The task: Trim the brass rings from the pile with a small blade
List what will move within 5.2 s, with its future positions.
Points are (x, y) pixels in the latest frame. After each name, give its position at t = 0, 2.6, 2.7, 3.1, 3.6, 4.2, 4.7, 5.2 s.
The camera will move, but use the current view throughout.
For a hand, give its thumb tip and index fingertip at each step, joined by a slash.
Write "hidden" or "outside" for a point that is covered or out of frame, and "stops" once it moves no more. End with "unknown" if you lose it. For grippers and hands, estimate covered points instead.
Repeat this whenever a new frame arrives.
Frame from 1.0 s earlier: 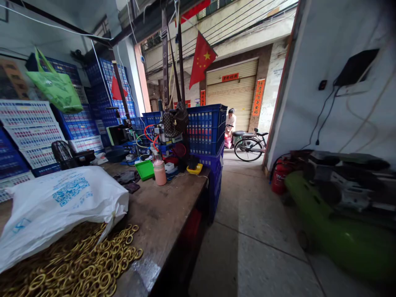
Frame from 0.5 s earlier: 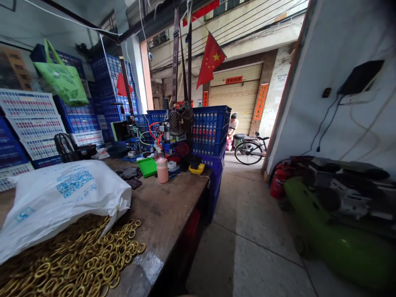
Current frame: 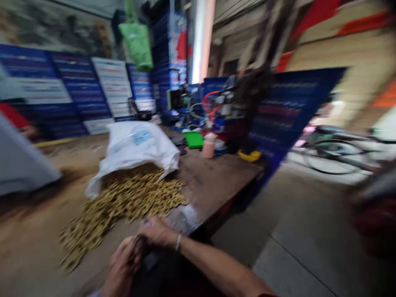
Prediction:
small blade: hidden (133, 228) (132, 230) (132, 231) (133, 229) (132, 231) (131, 246) (131, 240)
right hand: (138, 237)/(142, 237) (128, 245)/(129, 242) (129, 245)/(129, 242) (124, 241)/(129, 243) (123, 239)/(127, 241) (124, 243)/(126, 245) (132, 250)/(130, 257) (133, 245)/(132, 249)

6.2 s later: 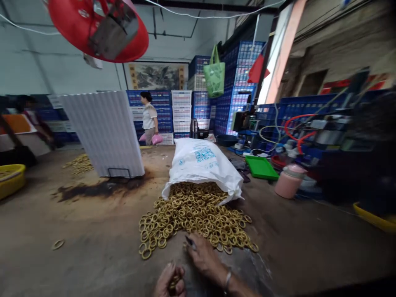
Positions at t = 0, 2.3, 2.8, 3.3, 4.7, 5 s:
small blade: (190, 242) hidden hidden (201, 247) hidden (200, 241)
bunch of brass rings: (174, 285) hidden hidden hidden hidden outside

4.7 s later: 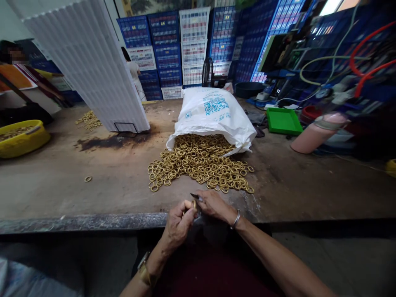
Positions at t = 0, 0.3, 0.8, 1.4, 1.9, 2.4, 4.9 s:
small blade: hidden (201, 183) (200, 180) (206, 184) (200, 188) (197, 189) (191, 179)
bunch of brass rings: hidden (180, 217) (181, 213) (182, 209) (180, 203) hidden hidden
brass ring: hidden hidden hidden (196, 189) (190, 197) (189, 197) hidden
left hand: (192, 207)/(192, 215) (183, 199)/(185, 207) (186, 198)/(184, 202) (188, 198)/(187, 196) (190, 196)/(192, 199) (189, 198)/(190, 202) (197, 230)/(198, 230)

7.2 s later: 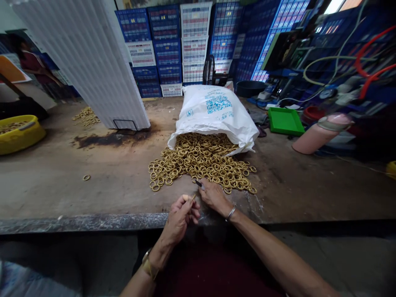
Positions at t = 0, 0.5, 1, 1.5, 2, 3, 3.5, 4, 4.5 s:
small blade: (199, 184) (194, 180) (199, 194) (201, 189) (198, 199) (175, 176) (194, 180) (208, 182) (208, 188)
brass ring: (194, 197) (186, 205) hidden hidden hidden hidden hidden hidden hidden
brass ring: hidden hidden hidden hidden hidden hidden (190, 184) (197, 190) (198, 199)
left hand: (192, 201)/(194, 205) (184, 198)/(187, 200) (191, 196)/(192, 200) (190, 197)/(192, 203) (188, 196)/(189, 202) (164, 202)/(168, 201) (171, 197)/(174, 202) (189, 191)/(189, 188) (196, 205)/(197, 196)
right hand: (201, 188)/(199, 185) (198, 183)/(197, 180) (194, 196)/(194, 197) (192, 193)/(194, 197) (195, 199)/(194, 204) (174, 179)/(176, 174) (194, 183)/(190, 183) (198, 186)/(199, 191) (200, 194)/(199, 199)

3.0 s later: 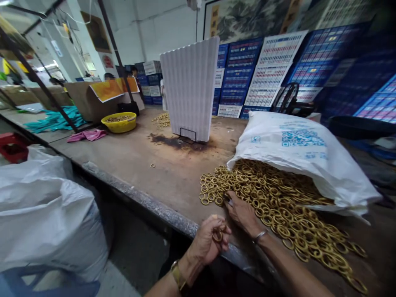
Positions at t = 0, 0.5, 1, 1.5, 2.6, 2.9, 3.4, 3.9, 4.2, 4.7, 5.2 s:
small blade: (228, 198) (250, 214) (278, 227) (279, 235) (266, 233) (261, 239) (255, 243) (244, 219) (246, 221) (261, 231) (260, 227)
bunch of brass rings: (217, 235) (223, 234) hidden hidden hidden hidden hidden (228, 243) (230, 239) hidden hidden
brass ring: hidden (243, 215) (258, 227) (261, 240) (251, 238) (251, 235) (248, 236) hidden hidden hidden hidden
left hand: (221, 221)/(223, 221) (228, 219)/(228, 226) (251, 224)/(247, 220) (256, 245)/(259, 236) (252, 237)/(251, 248) (251, 235)/(251, 241) (249, 236)/(247, 245) (235, 225)/(233, 230) (234, 220)/(233, 226) (248, 228)/(244, 230) (248, 229)/(246, 235)
right hand: (226, 201)/(228, 196) (250, 217)/(244, 214) (262, 224)/(260, 230) (266, 236)/(262, 241) (254, 231)/(254, 239) (256, 238)/(253, 241) (253, 247)/(248, 249) (244, 224)/(242, 216) (248, 226)/(245, 220) (251, 226)/(251, 231) (249, 225)/(248, 229)

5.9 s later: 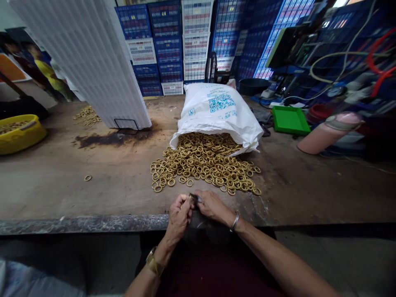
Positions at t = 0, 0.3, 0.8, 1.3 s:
small blade: (196, 197) (193, 181) (194, 184) (201, 195)
left hand: (191, 199)/(192, 206) (187, 199)/(189, 206) (184, 198)/(184, 200) (189, 198)/(190, 200)
right hand: (199, 200)/(195, 200) (193, 184)/(193, 181) (194, 186)/(194, 184) (194, 196)/(196, 197)

